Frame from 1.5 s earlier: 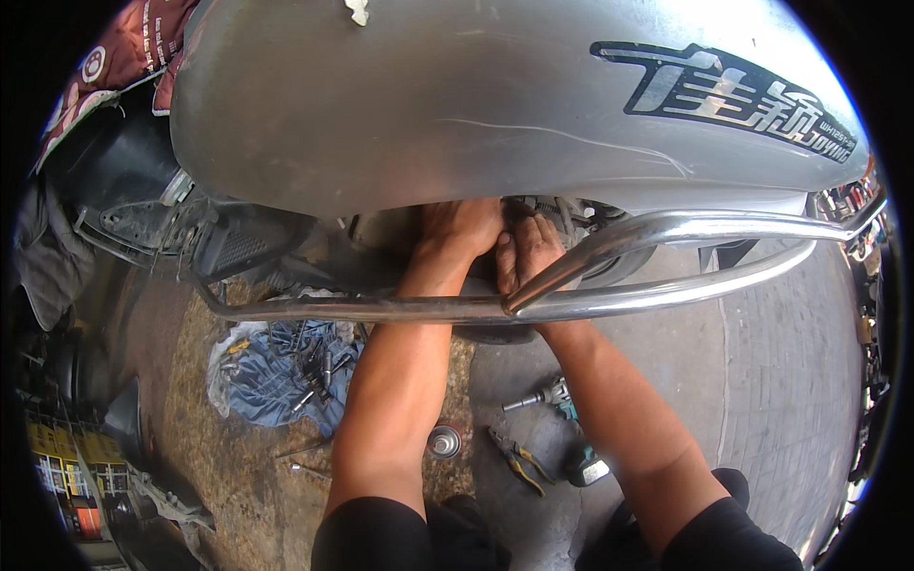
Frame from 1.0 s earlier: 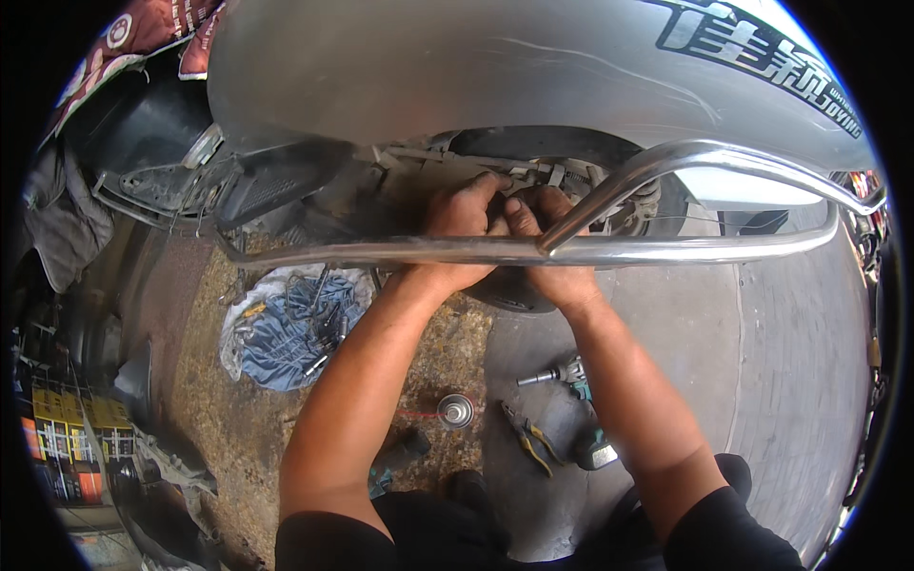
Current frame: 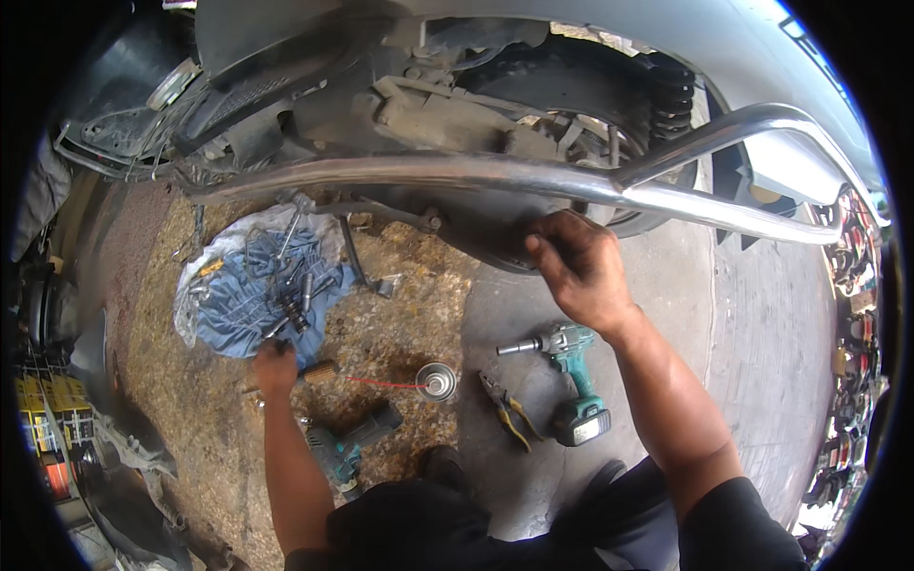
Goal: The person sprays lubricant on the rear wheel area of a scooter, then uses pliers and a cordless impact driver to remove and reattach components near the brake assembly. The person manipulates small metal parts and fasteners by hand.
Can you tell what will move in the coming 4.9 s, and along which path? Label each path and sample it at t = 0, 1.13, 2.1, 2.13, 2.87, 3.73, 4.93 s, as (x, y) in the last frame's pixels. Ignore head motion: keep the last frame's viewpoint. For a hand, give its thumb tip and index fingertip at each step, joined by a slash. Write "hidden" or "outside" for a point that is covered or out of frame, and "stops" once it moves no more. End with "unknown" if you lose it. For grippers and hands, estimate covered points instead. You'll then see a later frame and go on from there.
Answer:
brake cable with spring and threaded rod end: (500, 106) hidden hidden hidden (454, 77) (477, 104) hidden
left hand: (287, 346)/(284, 345) (479, 132)/(482, 100) (431, 116)/(426, 89) (432, 116)/(428, 90) (435, 116)/(429, 84) (449, 114)/(438, 90) (455, 107)/(434, 82)
right hand: (532, 242)/(536, 236) (614, 171)/(610, 161) (484, 113)/(490, 108) (481, 114)/(489, 110) (463, 112)/(467, 100) (506, 124)/(512, 110) (443, 183)/(504, 111)

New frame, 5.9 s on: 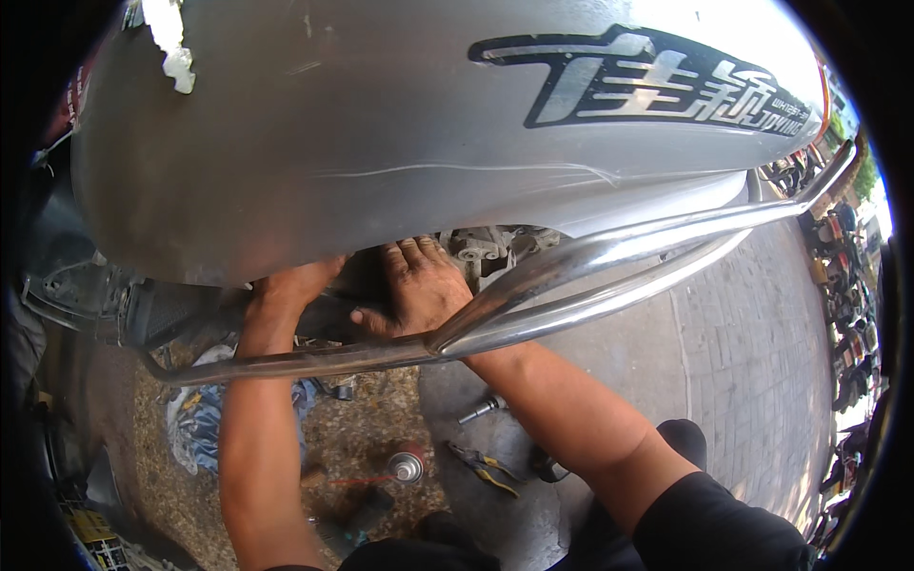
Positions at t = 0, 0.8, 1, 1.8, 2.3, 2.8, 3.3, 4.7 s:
left hand: (339, 231)/(327, 214) (327, 231)/(316, 213) (331, 230)/(322, 216) (331, 241)/(316, 219) (320, 243)/(309, 222) (327, 242)/(319, 229) (329, 252)/(321, 238) (348, 254)/(340, 244)
right hand: (356, 314)/(384, 224) (362, 308)/(376, 226) (362, 314)/(374, 241) (364, 317)/(373, 249) (367, 314)/(380, 248) (357, 322)/(372, 241) (377, 308)/(380, 250) (449, 262)/(451, 239)

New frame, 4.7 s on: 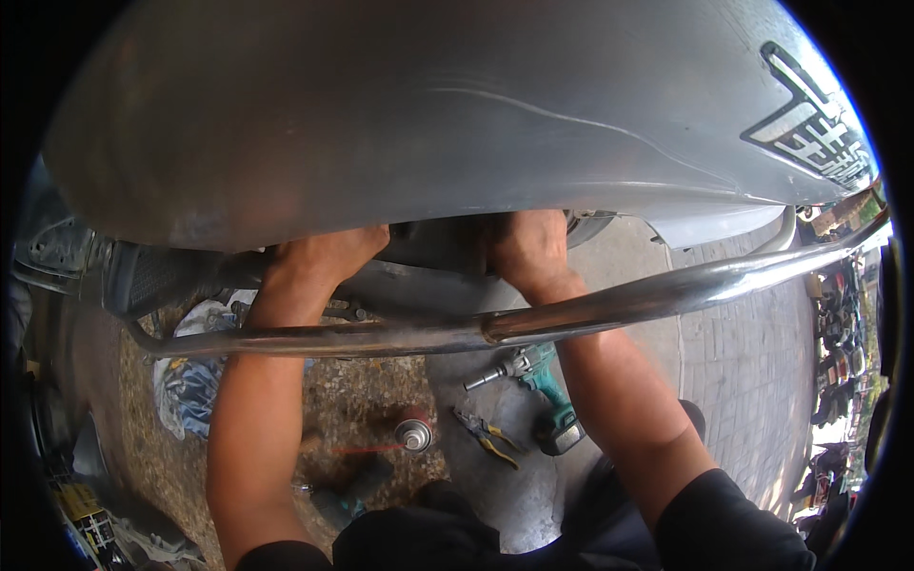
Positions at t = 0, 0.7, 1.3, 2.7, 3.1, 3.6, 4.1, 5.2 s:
brake cable with spring and threaded rod end: hidden hidden hidden (409, 264) (439, 253) (470, 244) (469, 249) (472, 239)
left hand: (373, 200)/(363, 189) (363, 208)/(354, 188) (355, 220)/(356, 198) (375, 250)/(356, 216) (399, 253)/(385, 222) (403, 240)/(398, 209) (405, 246)/(385, 203) (401, 240)/(392, 198)
right hand: (479, 219)/(482, 196) (422, 258)/(409, 236) (412, 260)/(406, 221) (429, 310)/(435, 297) (443, 289)/(428, 286) (546, 210)/(536, 194) (532, 196)/(529, 187) (533, 195)/(528, 189)

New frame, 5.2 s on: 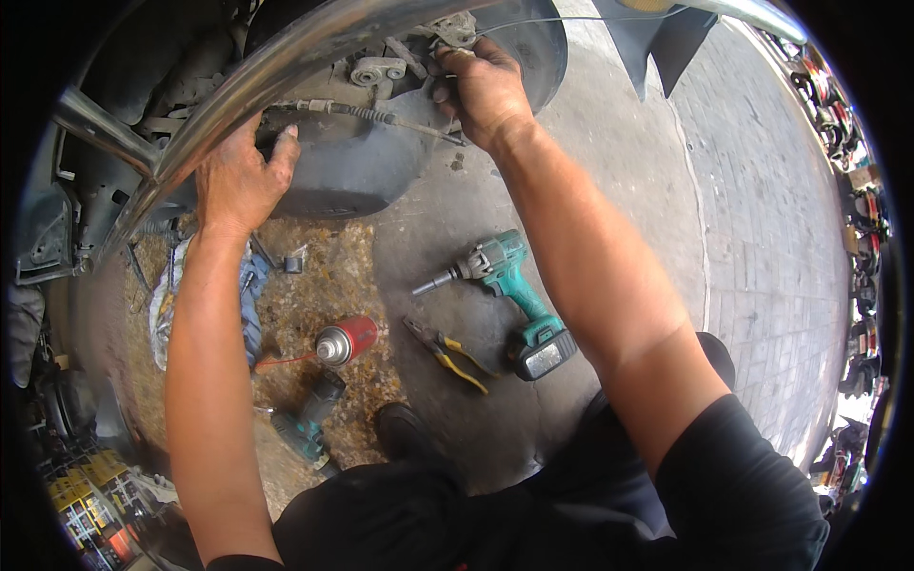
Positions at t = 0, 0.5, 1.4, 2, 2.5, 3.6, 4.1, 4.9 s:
brake cable with spring and threaded rod end: (368, 114) (373, 114) hidden hidden hidden (415, 127) (407, 133) (401, 135)
small metal adjuster nut: hidden hidden hidden hidden (482, 147) (526, 124) (509, 123) (484, 124)
small metal barrel pin: hidden (447, 170) (530, 213) (445, 220) (438, 172) (469, 131) (440, 134) (440, 134)
left hand: (281, 132)/(267, 95) (299, 130)/(277, 99) (246, 343)/(241, 339) (221, 328)/(222, 327) (404, 168)/(401, 184) (381, 128)/(381, 114) (378, 136)/(381, 123) (365, 140)/(379, 127)
right hand: (440, 54)/(440, 51) (433, 132)/(442, 146) (528, 207)/(524, 217) (448, 223)/(448, 226) (431, 186)/(429, 174) (468, 141)/(463, 135) (451, 149)/(450, 143) (427, 132)/(433, 156)

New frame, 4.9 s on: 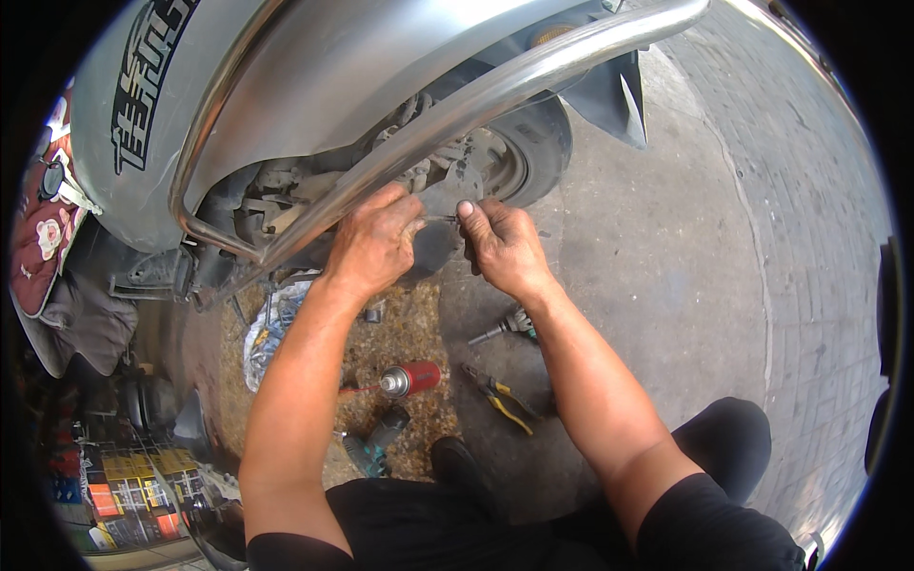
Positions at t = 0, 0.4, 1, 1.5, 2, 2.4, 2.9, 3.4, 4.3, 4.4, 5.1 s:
brake cable with spring and threaded rod end: (434, 218) (430, 222) (429, 220) (428, 222) (427, 221) (430, 226) (435, 212) (435, 226) (408, 222) stops
left hand: (407, 225)/(415, 215) (407, 228)/(411, 216) (409, 225)/(409, 217) (408, 227)/(410, 220) (409, 226)/(411, 221) (410, 230)/(412, 224) (414, 219)/(416, 211) (412, 231)/(415, 225) (420, 178)/(421, 169) stops
right hand: (453, 215)/(464, 232) (451, 214)/(464, 241) (451, 209)/(460, 244) (447, 213)/(455, 245) (450, 203)/(459, 249) (446, 209)/(451, 241) (462, 155)/(467, 149) (438, 160)/(433, 147) (440, 149)/(444, 140) stops

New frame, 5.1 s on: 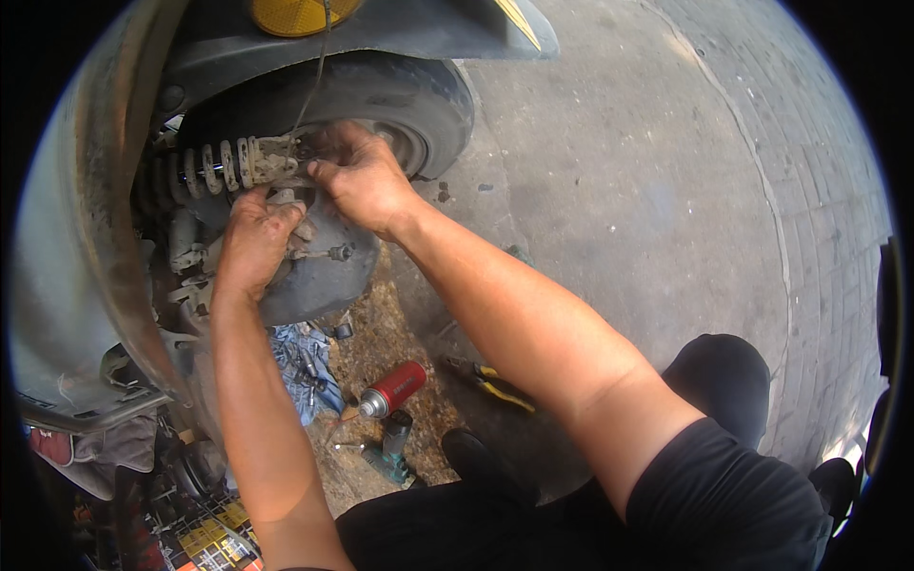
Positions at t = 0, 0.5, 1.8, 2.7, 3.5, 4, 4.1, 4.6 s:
left hand: (300, 205)/(300, 182) (298, 209)/(300, 182) (303, 214)/(300, 181) (299, 212)/(298, 178) (297, 209)/(291, 183) (315, 226)/(300, 157) (319, 226)/(300, 157) (318, 223)/(295, 185)
right hand: (312, 168)/(315, 148) (311, 170)/(316, 146) (317, 159)/(312, 144) (302, 159)/(310, 141) (308, 157)/(301, 149) (315, 142)/(306, 148) (317, 136)/(311, 147) (311, 135)/(317, 139)

